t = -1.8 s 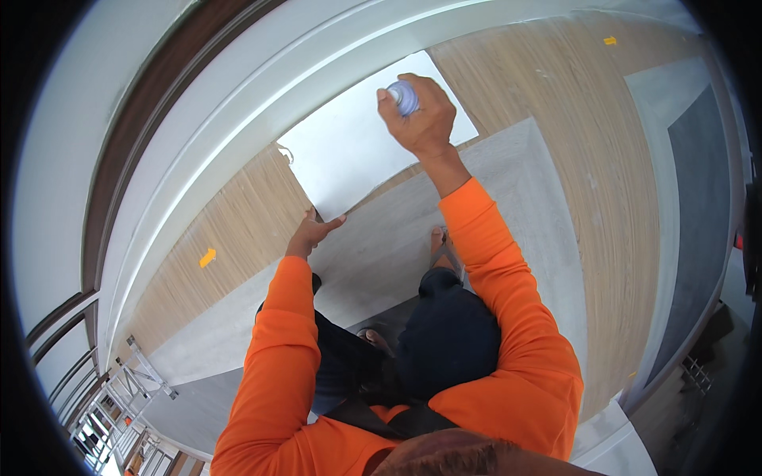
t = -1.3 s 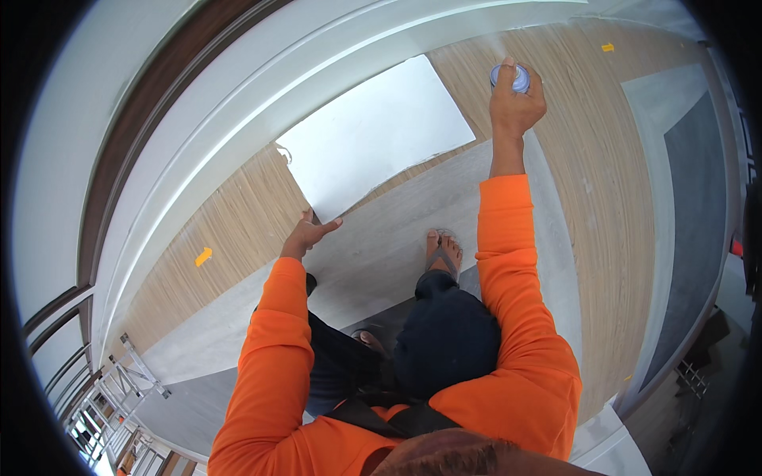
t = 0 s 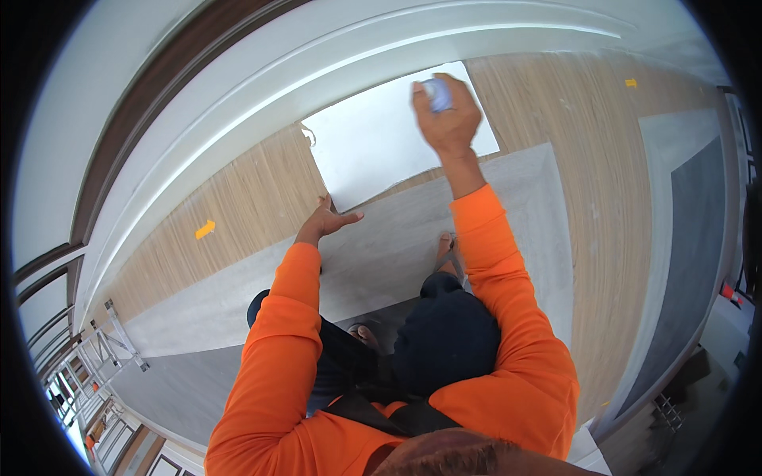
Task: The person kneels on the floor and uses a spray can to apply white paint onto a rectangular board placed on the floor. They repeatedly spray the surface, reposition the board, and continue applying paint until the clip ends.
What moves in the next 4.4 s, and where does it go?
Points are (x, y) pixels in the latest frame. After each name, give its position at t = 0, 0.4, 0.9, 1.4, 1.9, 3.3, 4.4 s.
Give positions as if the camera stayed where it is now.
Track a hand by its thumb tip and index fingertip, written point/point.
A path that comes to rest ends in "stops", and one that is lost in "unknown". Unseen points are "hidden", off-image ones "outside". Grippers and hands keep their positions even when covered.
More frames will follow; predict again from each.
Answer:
black spray paint can: (436, 95) (488, 94) (347, 114) (418, 84) (314, 87) (323, 107) (239, 132)
left hand: (362, 216)/(325, 196) (361, 216)/(324, 196) (363, 220)/(325, 195) (364, 220)/(329, 192) (280, 240)/(253, 223) (285, 253)/(254, 231) unknown
right hand: (417, 87)/(437, 78) (471, 79)/(486, 79) (326, 117)/(346, 96) (392, 73)/(415, 65) (285, 97)/(318, 78) (294, 105)/(327, 90) (220, 137)/(244, 117)

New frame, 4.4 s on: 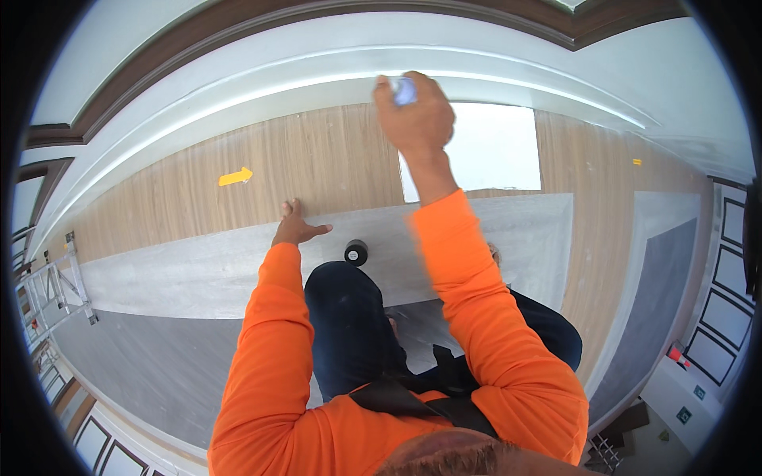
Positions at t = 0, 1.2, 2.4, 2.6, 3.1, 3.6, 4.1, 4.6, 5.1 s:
black spray paint can: (404, 92) hidden (581, 263) (579, 269) (549, 255) (515, 284) (537, 273) (556, 252) (539, 254)
white rectangular board: (474, 149) (474, 149) (474, 149) (474, 149) (462, 148) (461, 148) (465, 148) (471, 161) (463, 170)
right hand: (384, 85)/(411, 81) (596, 125)/(597, 134) (627, 265)/(612, 249) (589, 258)/(565, 248) (582, 249)/(557, 240) (566, 260)/(545, 246) (558, 267)/(536, 253) (556, 254)/(542, 239) (552, 257)/(541, 237)

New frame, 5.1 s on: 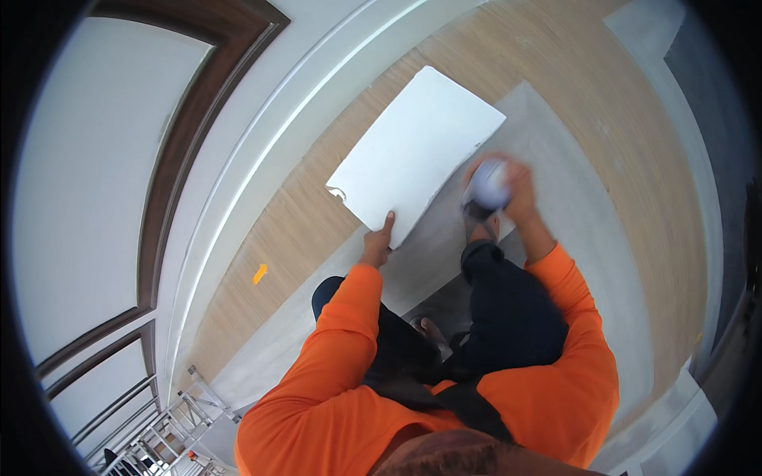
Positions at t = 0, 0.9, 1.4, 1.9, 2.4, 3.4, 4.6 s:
black spray paint can: (487, 190) (503, 157) (486, 179) (481, 191) (488, 170) (490, 156) (456, 202)
left hand: (391, 213)/(385, 230) (382, 226)/(344, 222) (383, 230)/(348, 220) (386, 230)/(349, 220) (385, 233)/(352, 221) (382, 229)/(363, 219) (383, 225)/(354, 223)
right hand: (500, 183)/(480, 170) (498, 152)/(492, 146) (499, 158)/(490, 146) (497, 163)/(482, 152) (492, 161)/(474, 152) (495, 165)/(465, 162) (476, 159)/(453, 165)

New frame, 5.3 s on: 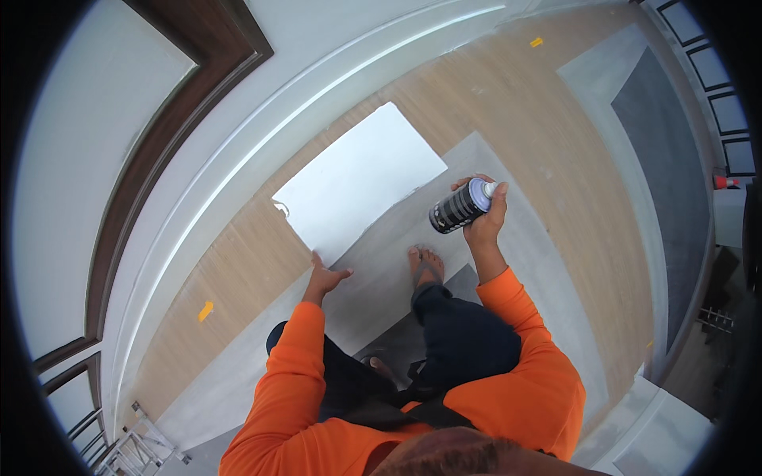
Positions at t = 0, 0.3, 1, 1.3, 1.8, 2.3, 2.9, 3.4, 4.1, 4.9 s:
black spray paint can: (461, 206) (458, 203) (415, 257) (417, 243) (417, 229) (375, 249) (422, 210) (440, 205) (448, 195) (416, 214)
left hand: (350, 273)/(310, 255) (350, 275)/(309, 255) (346, 273)/(306, 252) (342, 275)/(304, 254) (339, 246)/(311, 252) (353, 250)/(384, 256) (340, 266)/(312, 257) (348, 281)/(310, 271) (347, 283)/(308, 272) (340, 286)/(306, 272)
right hand: (493, 194)/(459, 186) (492, 192)/(457, 185) (434, 224)/(411, 224) (444, 209)/(419, 204) (432, 193)/(416, 194) (370, 269)/(370, 229) (409, 216)/(429, 177) (431, 204)/(449, 177) (437, 193)/(454, 177) (399, 230)/(405, 197)

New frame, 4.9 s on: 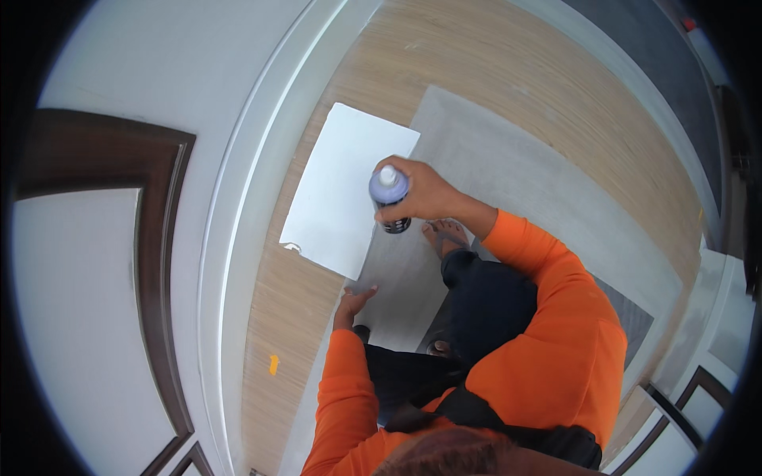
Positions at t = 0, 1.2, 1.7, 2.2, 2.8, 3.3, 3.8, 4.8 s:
black spray paint can: (391, 196) (456, 170) (584, 261) (483, 300) (513, 157) (489, 193) (398, 255) (393, 277)
left hand: (376, 288)/(344, 290) (371, 286)/(348, 290) (368, 284)/(346, 286) (358, 302)/(325, 290) (363, 322)/(322, 317) (413, 337)/(347, 327) (376, 347)/(318, 355) (417, 351)/(362, 349)
right hand: (381, 219)/(374, 185) (453, 182)/(459, 136) (581, 294)/(614, 206) (474, 331)/(475, 258) (503, 194)/(507, 122) (480, 244)/(481, 156) (400, 277)/(377, 221) (404, 281)/(374, 233)

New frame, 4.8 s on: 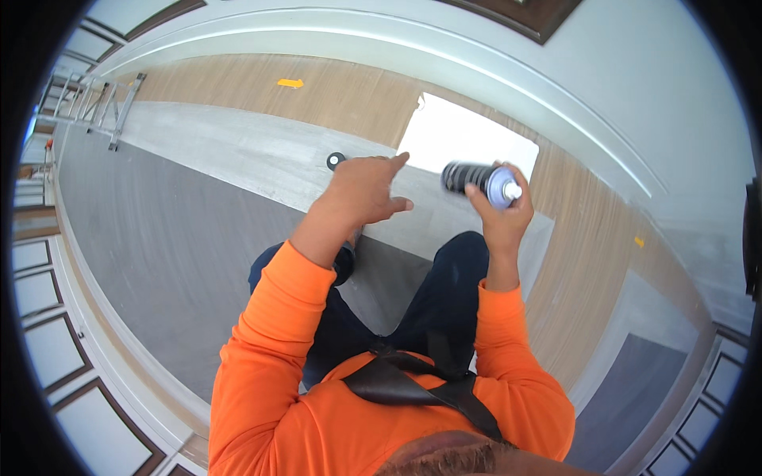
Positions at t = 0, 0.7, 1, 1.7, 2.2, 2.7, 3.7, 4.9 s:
black spray paint can: (480, 182) (454, 204) (451, 206) (456, 216) (419, 203) (384, 219) (428, 281) (325, 196)
white rectangular board: (468, 142) (468, 142) (468, 142) (468, 142) (468, 142) (468, 142) (472, 155) (334, 126)
left hand: (407, 205)/(402, 157) (404, 232)/(410, 170) (399, 251)/(407, 180) (421, 261)/(428, 181) (423, 247)/(383, 176) (387, 262)/(344, 168) (421, 152)/(406, 159) (262, 122)/(263, 127)
right hand: (480, 190)/(513, 170) (456, 203)/(479, 174) (449, 208)/(473, 175) (456, 223)/(488, 175) (487, 177)/(425, 153) (444, 191)/(373, 188) (490, 340)/(478, 263) (394, 144)/(347, 123)

